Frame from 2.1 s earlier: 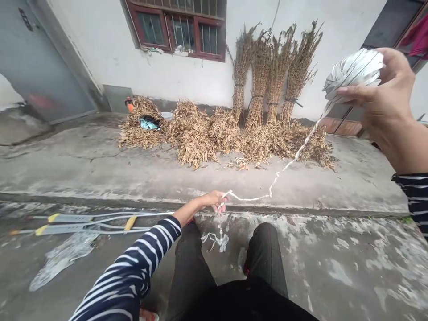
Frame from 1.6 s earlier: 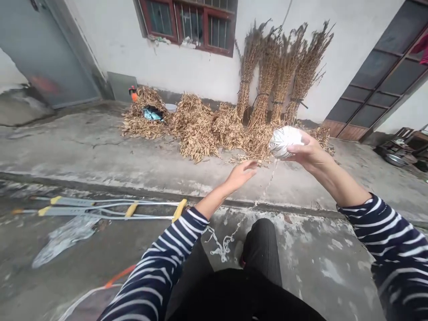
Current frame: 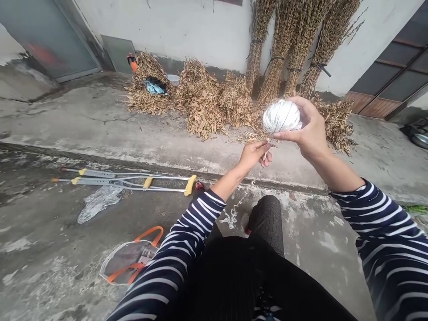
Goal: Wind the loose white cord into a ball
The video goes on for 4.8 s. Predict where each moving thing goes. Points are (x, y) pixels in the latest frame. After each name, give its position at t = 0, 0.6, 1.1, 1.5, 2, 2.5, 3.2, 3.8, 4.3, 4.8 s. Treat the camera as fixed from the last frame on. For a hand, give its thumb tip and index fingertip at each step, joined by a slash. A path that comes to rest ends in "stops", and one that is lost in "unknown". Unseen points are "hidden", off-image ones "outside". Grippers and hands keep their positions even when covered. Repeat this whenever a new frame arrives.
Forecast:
ball of white cord: (282, 118) (277, 123) (278, 121) (271, 121) (274, 119) (285, 124) (307, 133) (277, 140) (269, 143) (271, 145)
left hand: (274, 145)/(274, 147) (265, 158)/(265, 160) (263, 152)/(267, 157) (272, 144)/(270, 145) (261, 147)/(260, 150) (266, 152)/(261, 157) (260, 161)/(260, 161) (271, 171)/(272, 175) (260, 173)/(261, 177) (257, 176)/(259, 178)
right hand: (271, 136)/(284, 104) (266, 140)/(277, 113) (267, 135)/(281, 106) (261, 139)/(274, 107) (266, 135)/(276, 104) (286, 136)/(284, 109) (316, 143)/(306, 115) (268, 155)/(279, 126) (258, 158)/(268, 131) (260, 159)/(272, 132)

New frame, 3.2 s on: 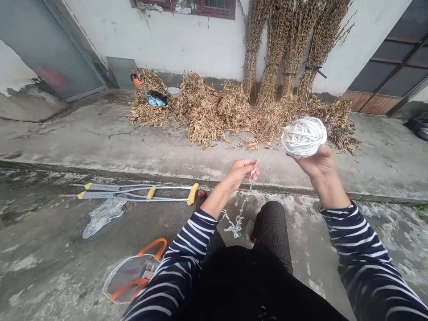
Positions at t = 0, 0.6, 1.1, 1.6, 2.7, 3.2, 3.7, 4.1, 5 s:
ball of white cord: (304, 137) (274, 145) (266, 149) (269, 151) (268, 144) (269, 138) (273, 133) (271, 133) (262, 137)
left hand: (259, 168)/(259, 167) (270, 178)/(272, 182) (260, 180)/(262, 184) (257, 183)/(260, 185) (261, 180)/(257, 181) (247, 180)/(249, 172) (246, 190)/(248, 192) (253, 196)/(256, 199) (257, 195)/(259, 193)
right hand: (314, 147)/(301, 120) (266, 161)/(275, 132) (256, 165)/(265, 138) (258, 165)/(268, 138) (258, 158)/(268, 134) (254, 156)/(266, 130) (263, 153)/(271, 123) (261, 154)/(270, 123) (251, 151)/(257, 126)

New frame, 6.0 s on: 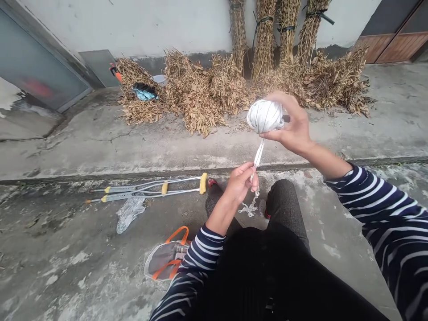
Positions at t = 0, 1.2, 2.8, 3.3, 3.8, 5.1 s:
ball of white cord: (265, 117) (255, 168) (279, 114) (347, 21) (325, 54) (287, 95)
left hand: (258, 167)/(258, 167) (245, 173)/(246, 178) (265, 160)/(263, 162) (230, 172)/(225, 176) unknown
right hand: (255, 133)/(262, 101) (254, 180)/(249, 160) (278, 122)/(267, 117) unknown

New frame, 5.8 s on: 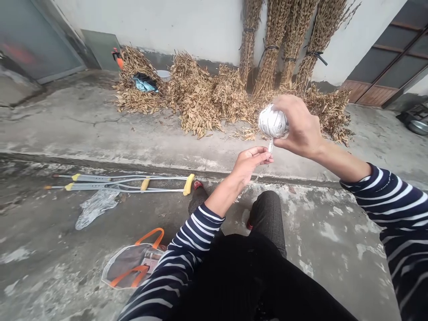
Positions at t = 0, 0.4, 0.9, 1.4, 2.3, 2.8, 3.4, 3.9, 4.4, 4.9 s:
ball of white cord: (273, 121) (273, 121) (281, 118) (292, 111) (270, 123) (271, 120) (281, 120) (265, 145) (252, 173) (243, 177)
left hand: (274, 153)/(268, 154) (275, 153)/(268, 154) (267, 169)/(266, 164) (256, 172)/(254, 175) (272, 145)/(266, 146) (277, 162)/(273, 160) (265, 160)/(264, 163) (252, 172)/(245, 180) (234, 151)/(236, 151) (225, 152)/(226, 150)
right hand: (273, 135)/(262, 97) (274, 136)/(263, 102) (280, 130)/(272, 92) (282, 129)/(292, 75) (263, 141)/(266, 111) (266, 135)/(265, 107) (274, 135)/(279, 105) (269, 157)/(259, 141) (256, 186)/(249, 162) (250, 190)/(240, 175)

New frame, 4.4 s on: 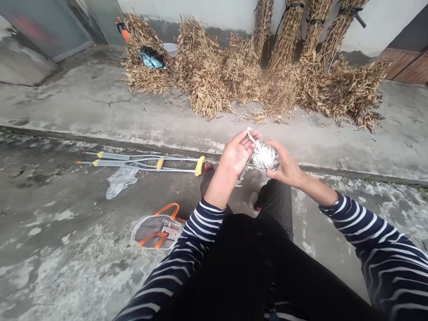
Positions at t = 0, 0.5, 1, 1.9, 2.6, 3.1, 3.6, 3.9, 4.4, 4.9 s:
ball of white cord: (265, 157) (256, 161) (262, 169) (271, 183) (273, 185) (270, 185) (270, 185) (272, 183) (277, 184) (271, 182)
left hand: (248, 132)/(250, 132) (238, 133)/(239, 130) (244, 141)/(242, 139) (256, 167)/(250, 174) (265, 174)/(263, 176) (263, 175)/(257, 179) (259, 174)/(254, 178) (257, 169)/(260, 174) (256, 168)/(256, 172) (255, 168)/(256, 173)
right hand: (268, 170)/(263, 144) (261, 174)/(252, 158) (270, 176)/(264, 155) (286, 191)/(272, 168) (288, 193)/(273, 170) (285, 194)/(269, 172) (285, 193)/(268, 173) (286, 192)/(270, 171) (291, 193)/(276, 170) (287, 192)/(271, 169)

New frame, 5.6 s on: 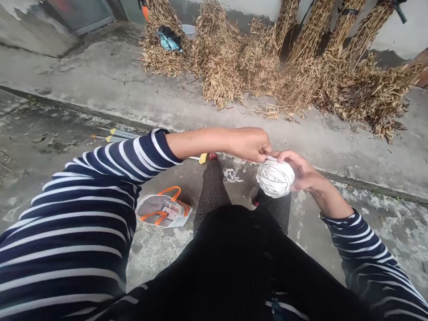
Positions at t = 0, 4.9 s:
ball of white cord: (275, 177) outside
right hand: (289, 190)/(278, 163) outside

